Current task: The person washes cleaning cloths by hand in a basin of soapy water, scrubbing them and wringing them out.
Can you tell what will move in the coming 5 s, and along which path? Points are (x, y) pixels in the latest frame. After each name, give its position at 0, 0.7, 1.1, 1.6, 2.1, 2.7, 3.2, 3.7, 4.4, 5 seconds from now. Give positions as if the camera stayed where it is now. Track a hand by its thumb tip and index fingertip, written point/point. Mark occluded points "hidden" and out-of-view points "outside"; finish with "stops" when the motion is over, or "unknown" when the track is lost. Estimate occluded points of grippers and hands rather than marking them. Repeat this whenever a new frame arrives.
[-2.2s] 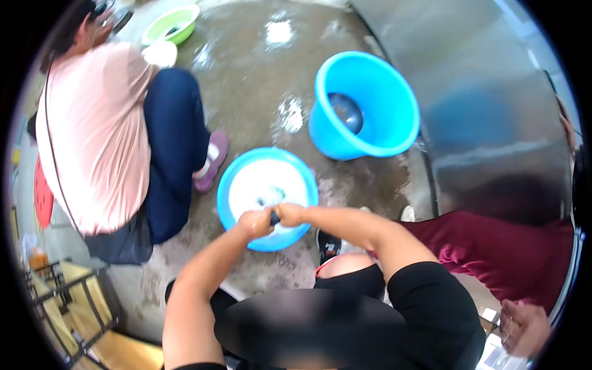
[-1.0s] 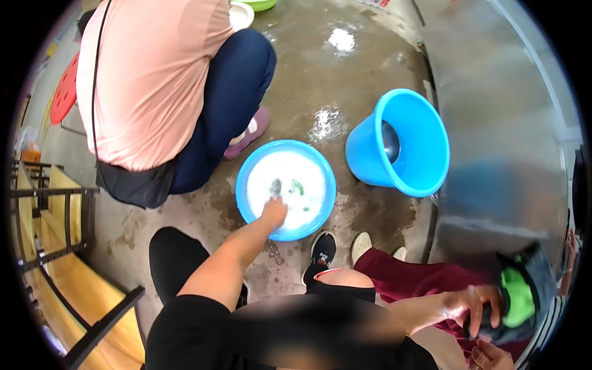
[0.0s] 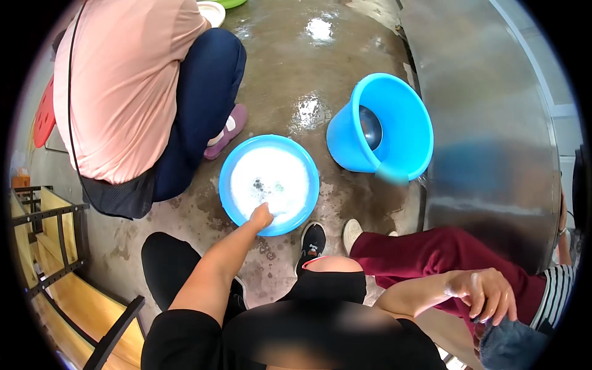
dark gray cloth with green reverse side: (512, 345) (403, 209) (388, 202) (387, 192) (326, 198) (335, 152) (347, 109) stops
green cloth with dark edging: hidden hidden hidden (270, 207) (265, 205) (259, 206) (267, 200) (269, 188) (256, 209) (255, 194)
left hand: (270, 213)/(268, 207) (276, 214)/(268, 203) (275, 205)/(274, 198) (258, 198)/(267, 194) (257, 198)/(256, 193) (251, 191)/(260, 194) (266, 203)/(270, 186) (253, 197)/(244, 187) (260, 185)/(273, 189) (254, 198)/(243, 196)
right hand: (505, 312)/(511, 315) (398, 179)/(404, 171) (386, 177)/(389, 178) (387, 183)/(396, 181) (320, 188)/(319, 178) (373, 160)/(374, 144) (355, 155)/(352, 147) (285, 183)/(288, 174) (257, 229)/(255, 219) (271, 206)/(270, 198)

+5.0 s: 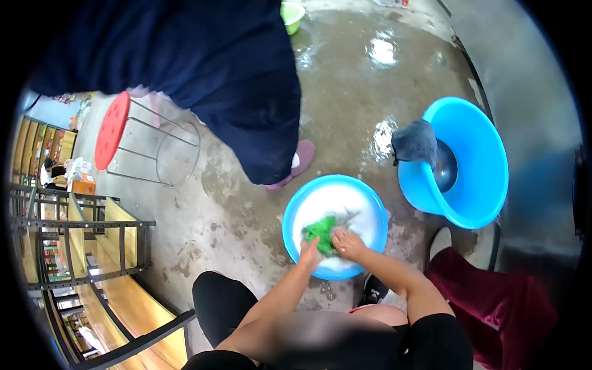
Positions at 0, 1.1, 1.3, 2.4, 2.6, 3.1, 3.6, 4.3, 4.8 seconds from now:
green cloth with dark edging: (321, 234) (323, 232) (323, 231) (336, 227) (330, 235) (329, 228) (329, 241) (328, 226) (331, 226)
left hand: (318, 238)/(309, 234) (322, 227)/(329, 226) (323, 221)/(329, 219) (319, 234)/(323, 232) (323, 228)/(333, 229) (324, 220)/(337, 220) (324, 224)/(332, 226) (321, 252)/(321, 229) (318, 220)/(326, 222)
right hand: (336, 247)/(336, 238) (321, 236)/(324, 229) (324, 228)/(327, 218) (333, 228)/(347, 215) (331, 232)/(337, 221) (326, 238)/(328, 223) (326, 234)/(332, 225) (345, 232)/(342, 216) (336, 230)/(330, 221)

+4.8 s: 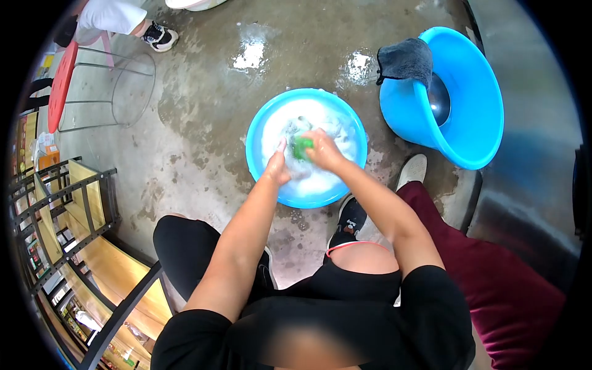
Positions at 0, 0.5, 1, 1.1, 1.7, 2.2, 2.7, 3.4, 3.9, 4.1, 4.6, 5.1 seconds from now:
green cloth with dark edging: (302, 146) (284, 163) (291, 159) (296, 151) (296, 162) (285, 162) (298, 153) (308, 169) (307, 160) (306, 153) (308, 162) hidden
left hand: (286, 139)/(296, 142) (285, 142)/(293, 145) (296, 159)/(267, 150) (290, 151)/(286, 152) (286, 157)/(293, 155) (282, 145)/(296, 145) (279, 152)/(287, 152) (294, 148)/(316, 154) (319, 172)/(316, 164) (318, 164)/(312, 161) (310, 157)/(322, 155) (322, 165)/(309, 154)
right hand: (308, 151)/(301, 141) (279, 175)/(281, 168) (310, 166)/(306, 155) (308, 157)/(311, 149) (305, 154)/(307, 141) (288, 186)/(285, 169) (312, 153)/(325, 136) (310, 142)/(297, 144) (295, 153)/(298, 147) (302, 143)/(308, 133) (302, 146)/(294, 135) (303, 134)/(304, 139)

